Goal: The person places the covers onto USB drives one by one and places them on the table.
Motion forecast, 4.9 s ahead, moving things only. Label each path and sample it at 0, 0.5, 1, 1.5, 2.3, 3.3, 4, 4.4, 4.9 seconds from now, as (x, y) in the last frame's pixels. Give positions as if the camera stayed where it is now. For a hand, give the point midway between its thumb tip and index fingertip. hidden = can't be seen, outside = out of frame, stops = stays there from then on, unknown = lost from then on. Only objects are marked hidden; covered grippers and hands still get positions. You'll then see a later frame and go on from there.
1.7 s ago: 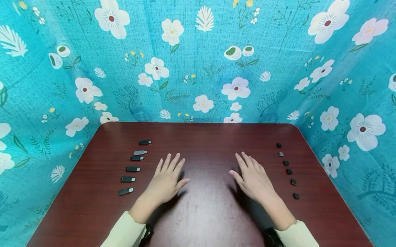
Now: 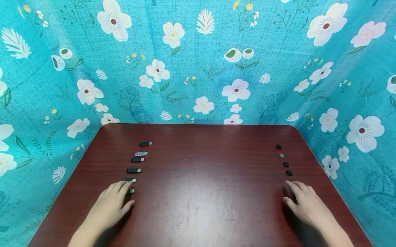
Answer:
slim black USB drive: (130, 192) (130, 192) (130, 192) (128, 192) (128, 192) (160, 188) (182, 188) (192, 189) (201, 193)
small black USB cap: (297, 198) (297, 198) (297, 198) (297, 198) (296, 197) (267, 190) (246, 188) (234, 188) (223, 191)
left hand: (136, 192) (130, 197) (128, 199) (129, 196) (128, 195) (161, 190) (182, 190) (191, 193) (200, 195)
right hand: (289, 191) (298, 196) (299, 200) (300, 200) (298, 198) (269, 191) (249, 190) (237, 191) (226, 193)

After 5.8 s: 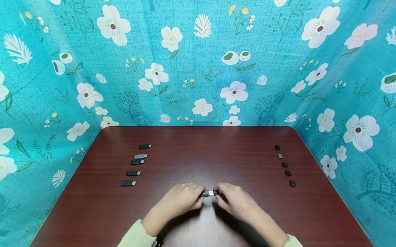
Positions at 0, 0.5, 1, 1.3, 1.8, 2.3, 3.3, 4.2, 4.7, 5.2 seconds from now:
slim black USB drive: (205, 193) (205, 193) (205, 191) (205, 191) (206, 190) (207, 189) (209, 187) (210, 185) (210, 186) (207, 190)
left hand: (205, 196) (204, 196) (204, 194) (205, 193) (208, 191) stops
right hand: (219, 195) (218, 195) (217, 193) (217, 192) (218, 190) (220, 189) (218, 188) (220, 186) (220, 186) (227, 185)

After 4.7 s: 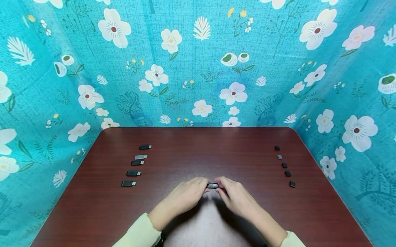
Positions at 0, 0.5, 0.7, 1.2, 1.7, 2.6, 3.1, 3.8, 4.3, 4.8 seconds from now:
slim black USB drive: (209, 186) (206, 190) stops
left hand: (211, 189) (208, 190) (208, 192) (208, 193) (191, 186) (149, 183) (136, 185) (134, 184) (131, 185) (131, 184)
right hand: (219, 186) (226, 186) (230, 186) (242, 187) (263, 183) (295, 183) stops

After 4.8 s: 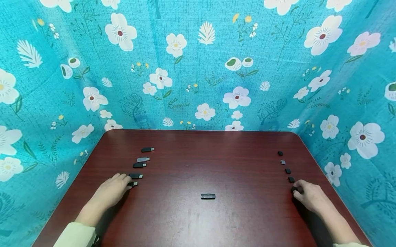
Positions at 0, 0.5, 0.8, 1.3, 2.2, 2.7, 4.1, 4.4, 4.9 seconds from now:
wide black USB drive: (131, 184) (141, 181) (146, 181) (156, 179) (179, 180) (186, 180) (199, 180) (203, 180) (206, 180)
square black USB cap: (295, 189) (288, 185) (283, 185) (274, 183) (255, 180) (249, 179) (227, 177) (223, 177) (220, 178)
left hand: (133, 186) (141, 185) (146, 185) (157, 181) (179, 181) (186, 181) (201, 181) (203, 181) (207, 181)
right hand: (299, 190) (292, 186) (287, 186) (277, 184) (259, 181) (252, 181) (231, 178) (227, 178) (223, 179)

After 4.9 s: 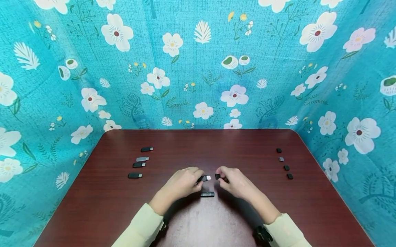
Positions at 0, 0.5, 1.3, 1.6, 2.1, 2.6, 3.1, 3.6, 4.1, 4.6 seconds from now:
square black USB cap: (218, 176) (215, 178) (214, 179) (215, 179) (215, 178) (214, 178) (214, 176) (214, 177) (214, 179) (213, 182)
right hand: (222, 177) (218, 178) (218, 179) (218, 180) (218, 180) (217, 179) (217, 177) (217, 178) (218, 181) (216, 183)

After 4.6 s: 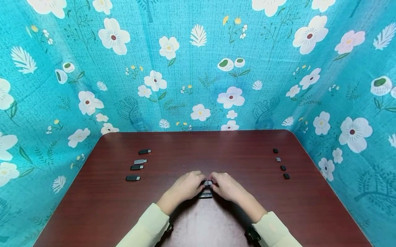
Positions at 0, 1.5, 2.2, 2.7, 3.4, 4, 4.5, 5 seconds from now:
left hand: (207, 185) (205, 185) (190, 180) (177, 180) (157, 180) (142, 181) (136, 181) (136, 180)
right hand: (214, 184) (215, 184) (230, 179) (244, 178) (265, 178) (283, 178) (293, 179) (293, 177)

